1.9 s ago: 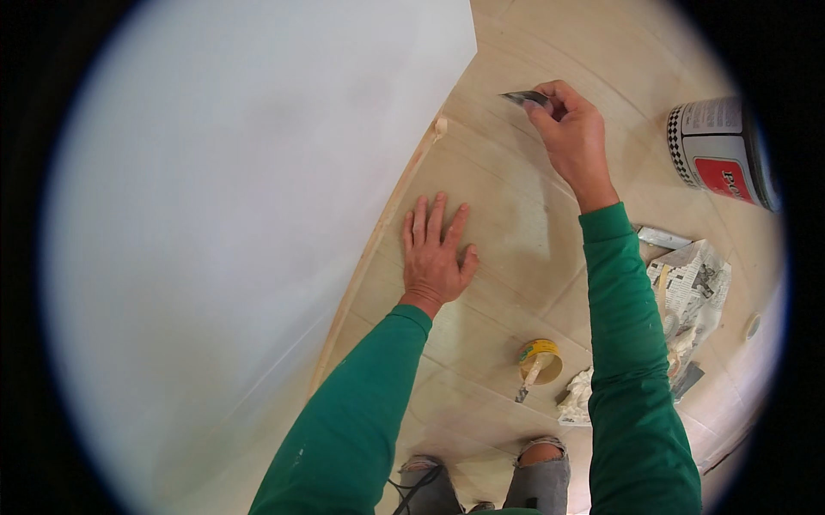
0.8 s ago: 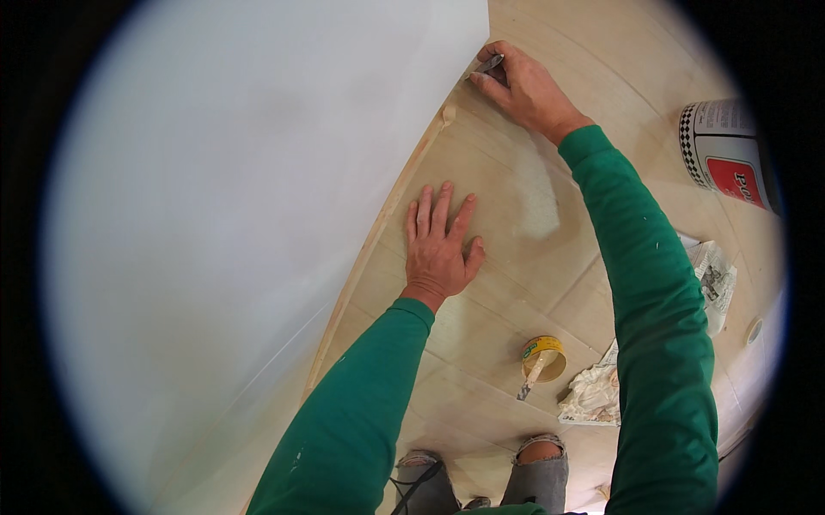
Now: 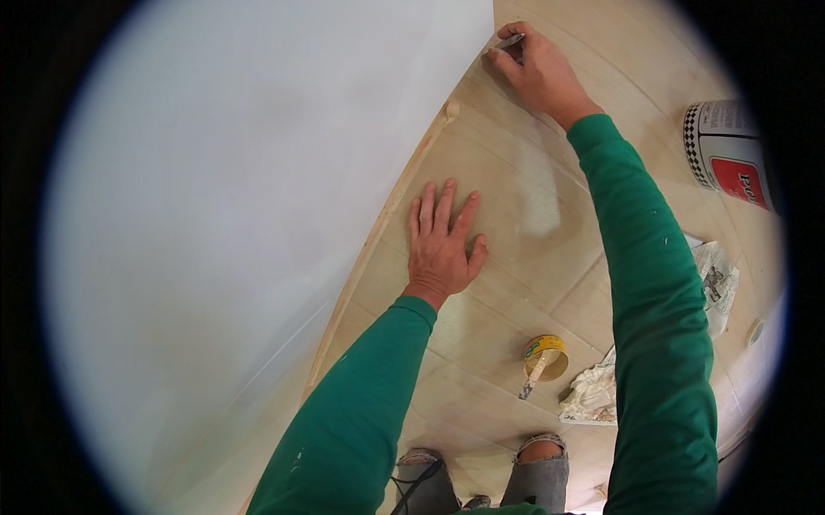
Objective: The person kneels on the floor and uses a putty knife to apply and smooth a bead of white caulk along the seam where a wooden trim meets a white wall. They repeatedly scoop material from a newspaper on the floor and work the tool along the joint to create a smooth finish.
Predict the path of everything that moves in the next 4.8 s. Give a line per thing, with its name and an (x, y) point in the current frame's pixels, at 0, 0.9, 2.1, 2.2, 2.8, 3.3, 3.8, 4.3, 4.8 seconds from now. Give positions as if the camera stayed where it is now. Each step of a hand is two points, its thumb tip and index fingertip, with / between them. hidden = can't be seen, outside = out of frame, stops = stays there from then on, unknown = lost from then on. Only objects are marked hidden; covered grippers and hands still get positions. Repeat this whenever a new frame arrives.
metal putty knife: (507, 42) (489, 45) (487, 49) (487, 48) (493, 51) (498, 39) (500, 38) (506, 101) (478, 92)
right hand: (488, 55)/(500, 40) (480, 58)/(489, 42) (477, 61)/(486, 41) (477, 60)/(486, 41) (478, 63)/(486, 46) (483, 51)/(490, 35) (492, 49)/(497, 33) (502, 94)/(515, 88) (479, 83)/(489, 94)

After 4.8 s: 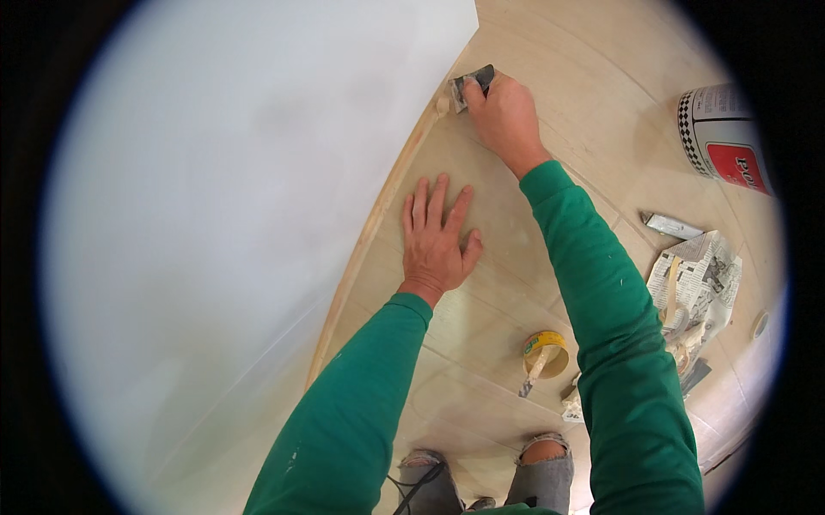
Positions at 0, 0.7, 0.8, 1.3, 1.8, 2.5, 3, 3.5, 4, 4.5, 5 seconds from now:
metal putty knife: (472, 86) (473, 95) (476, 91) (468, 95) (472, 89) (477, 85) (476, 79) (527, 92) stops
strip of beige masking tape: (418, 136) (418, 136) (418, 136) (418, 136) (418, 136) (418, 136) (418, 136) (425, 124) (418, 134) (427, 121) (414, 145)
right hand: (471, 77)/(482, 88) (468, 93)/(476, 104) (470, 89)/(478, 101) (470, 88)/(482, 102) (469, 86)/(481, 107) (473, 89)/(486, 110) (487, 87)/(501, 54) (442, 102)/(448, 91) (430, 118)/(433, 108) (441, 102)/(446, 90) (417, 134)/(420, 126)

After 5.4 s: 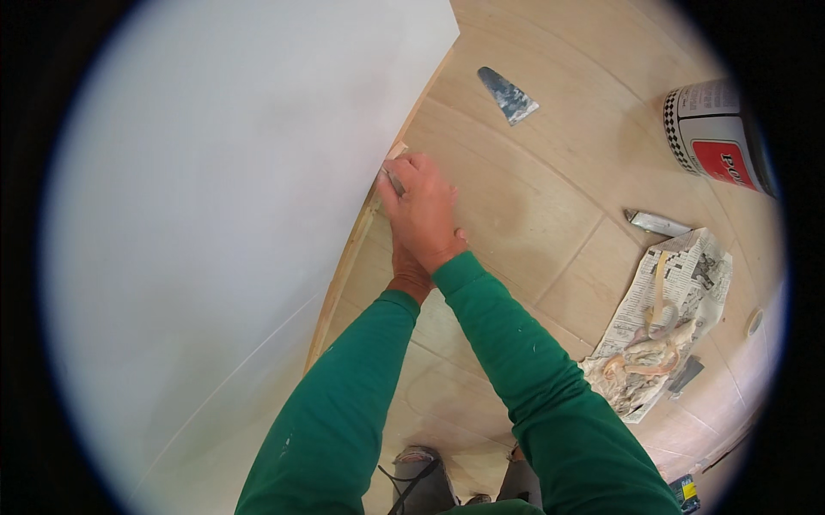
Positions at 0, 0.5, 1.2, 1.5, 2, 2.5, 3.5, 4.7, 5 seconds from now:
strip of beige masking tape: (393, 157) (378, 190) (354, 262) (338, 301) (333, 362) (346, 362) (408, 497) outside outside
left hand: (465, 236)/(450, 191) (461, 233)/(450, 186) (460, 230)/(454, 190) (463, 222)/(453, 188) (358, 266)/(386, 260) (358, 315)/(374, 311) (407, 498)/(403, 479) outside/(474, 511) outside/(482, 504)
right hand: (381, 178)/(386, 167) (368, 227)/(370, 216) (351, 325)/(342, 312) (358, 333)/(353, 325) (359, 379)/(355, 371) (355, 412)/(350, 405) (418, 484)/(415, 468) outside/(475, 508) outside

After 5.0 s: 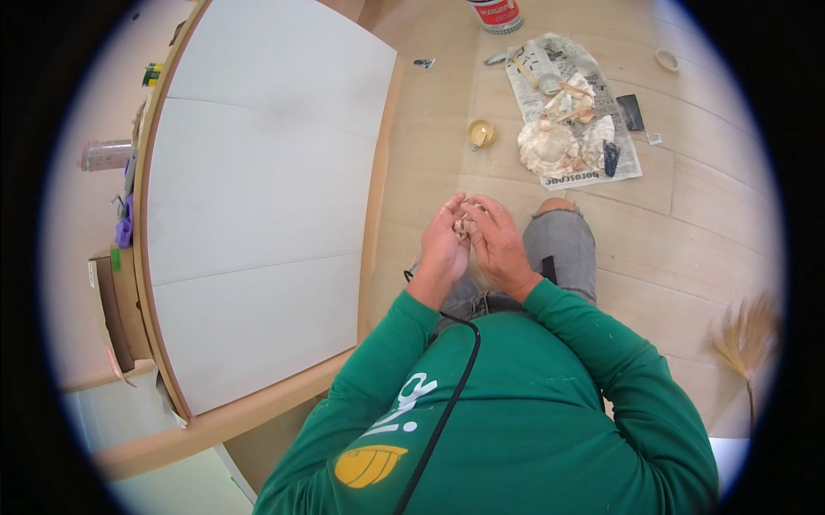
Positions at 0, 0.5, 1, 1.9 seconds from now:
left hand: (452, 206)/(464, 196) (443, 199)/(434, 179) (438, 192)/(446, 205) (425, 297)/(445, 302)
right hand: (471, 225)/(469, 208) (467, 224)/(455, 210) (561, 152)/(563, 154) (576, 228)/(596, 217)

